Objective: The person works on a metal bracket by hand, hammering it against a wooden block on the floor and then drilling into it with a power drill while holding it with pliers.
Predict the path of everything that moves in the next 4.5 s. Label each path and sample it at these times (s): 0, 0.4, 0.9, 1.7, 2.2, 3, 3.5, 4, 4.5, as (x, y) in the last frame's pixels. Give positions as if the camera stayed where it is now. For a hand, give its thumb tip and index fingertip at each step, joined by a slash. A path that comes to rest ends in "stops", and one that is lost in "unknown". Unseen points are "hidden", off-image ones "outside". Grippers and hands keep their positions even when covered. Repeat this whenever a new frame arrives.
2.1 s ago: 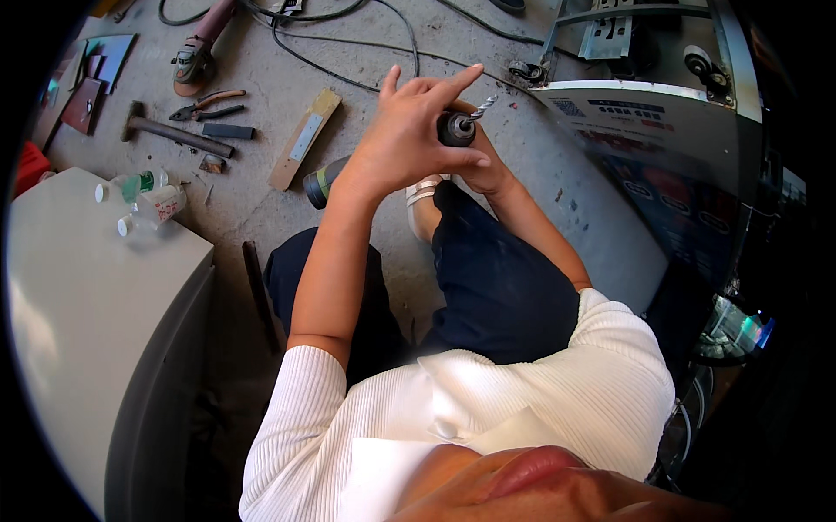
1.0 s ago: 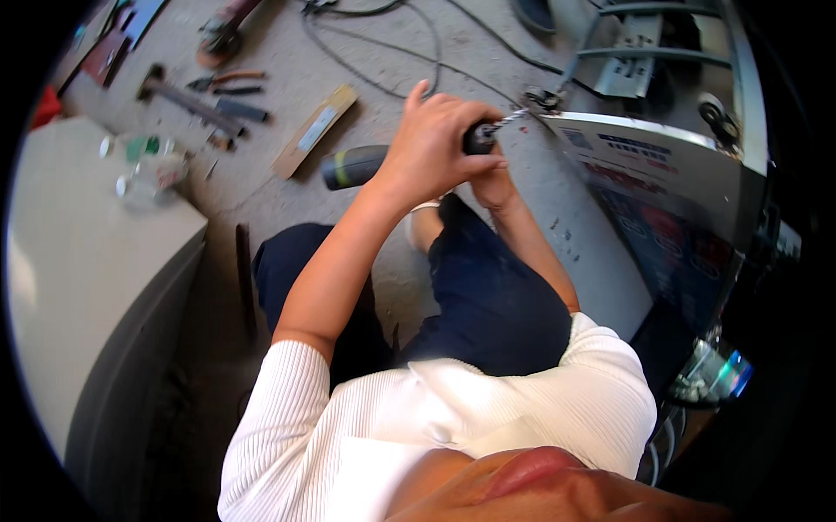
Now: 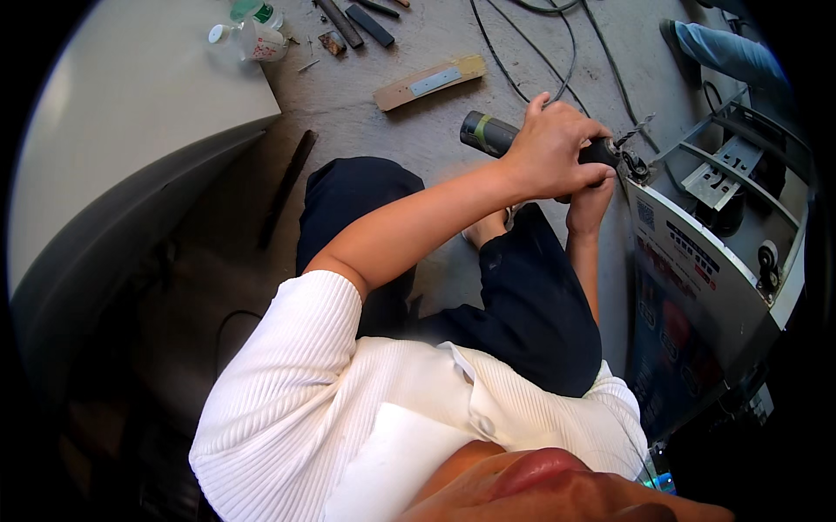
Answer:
green cordless power drill: (568, 154) (545, 137) (551, 154) (545, 156) (523, 124) (602, 149) (599, 148) (598, 138) (597, 139)
left hand: (609, 181)/(601, 143) (595, 128)/(574, 134) (594, 141)/(586, 149) (584, 148)/(572, 157) (512, 49)/(518, 68) (546, 210)/(566, 135) (544, 206)/(561, 133) (549, 202)/(552, 140) (551, 204)/(555, 136)
right hand: (569, 159)/(578, 147) (549, 145)/(571, 125) (533, 160)/(554, 133) (518, 162)/(537, 132) (518, 191)/(523, 129) (558, 149)/(567, 142) (556, 147)/(565, 141) (561, 140)/(555, 151) (559, 141)/(563, 135)

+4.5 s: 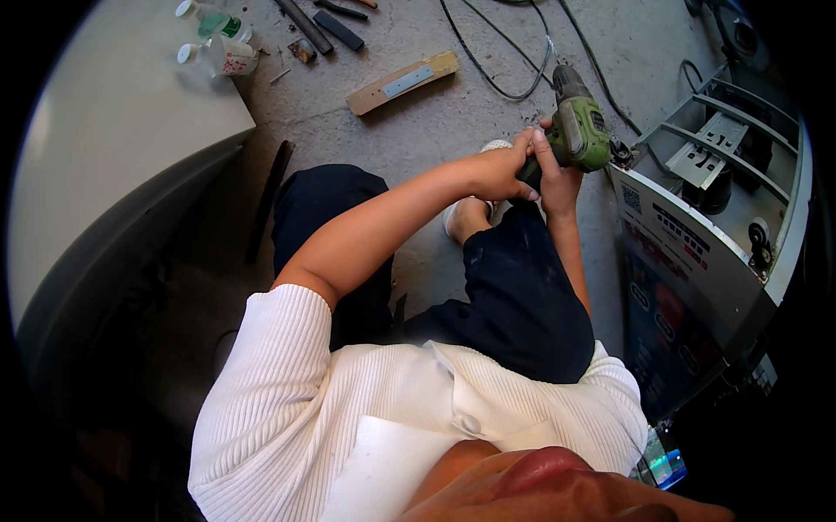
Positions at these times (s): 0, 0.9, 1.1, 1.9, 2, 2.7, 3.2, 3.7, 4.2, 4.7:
green cordless power drill: (576, 128) (586, 127) (589, 127) (592, 133) (591, 134) (588, 135) (585, 132) (543, 113) (513, 105) (507, 103)
flat metal bracket with holes: (406, 81) (414, 74) (413, 76) (409, 67) (404, 64) (402, 64) (412, 74) (410, 77) stops
left hand: (534, 197)/(533, 128) (417, 83)/(405, 62) (410, 84)/(398, 64) (403, 72)/(397, 67) (395, 65)/(390, 63) (387, 66)/(390, 60) (402, 82)/(393, 68) (404, 94)/(397, 69) (394, 31)/(370, 16) (346, 11)/(325, 13)
right hand: (537, 133)/(542, 126) (528, 130)/(533, 117) (531, 135)/(535, 123) (530, 141)/(535, 128) (530, 141)/(535, 128) (527, 141)/(533, 127) (525, 141)/(531, 128) (512, 136)/(530, 118) (511, 135)/(526, 106) (512, 134)/(520, 103)

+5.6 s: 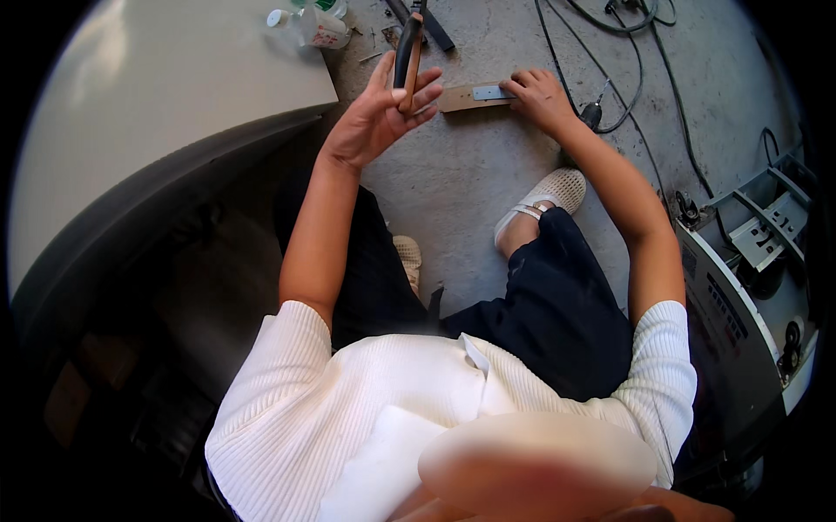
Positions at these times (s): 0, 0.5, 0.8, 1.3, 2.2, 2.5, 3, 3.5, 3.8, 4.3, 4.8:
green cordless power drill: (588, 124) (588, 124) (588, 124) (588, 124) (588, 124) (588, 124) (580, 138) (601, 130) (581, 127) (544, 117) (534, 112)
flat metal bracket with holes: (494, 93) (506, 94) (511, 87) (517, 95) (510, 95) (497, 94) stops
pliers with orange and black handles: (410, 50) (462, 128) (465, 137) (474, 134) (473, 129) (473, 129) (477, 128) (480, 128) stops
left hand: (403, 92)/(410, 52) (464, 179)/(472, 132) (463, 183)/(469, 131) (478, 179)/(470, 127) (481, 163)/(475, 156) (482, 153)/(473, 153) (491, 153)/(471, 145) (498, 146)/(474, 138) (501, 149)/(479, 143) (505, 151)/(482, 144) (505, 151)/(481, 137)
right hand: (519, 103)/(508, 83) (517, 107)/(520, 90) (532, 91)/(531, 87) (531, 94)/(531, 89) (537, 89)/(536, 83) (606, 156)/(621, 136) (593, 174)/(609, 142) (599, 159)/(621, 136) (587, 169)/(592, 150) (559, 162)/(559, 156) (558, 158)/(560, 158)

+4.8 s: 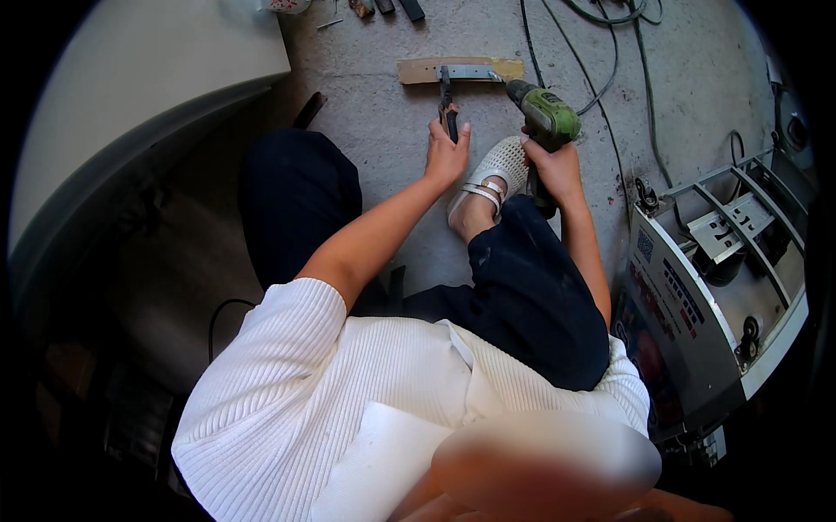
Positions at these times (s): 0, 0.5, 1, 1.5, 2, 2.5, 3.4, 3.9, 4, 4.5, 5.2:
green cordless power drill: (547, 116) (514, 104) (465, 107) (461, 110) (462, 107) (474, 108) (469, 102) (476, 98) (476, 99) (476, 97) (479, 92)
right hand: (525, 140)/(526, 140) (534, 122)/(539, 125) (515, 104)/(523, 109) (511, 98)/(519, 110) (511, 104)/(518, 113) stops

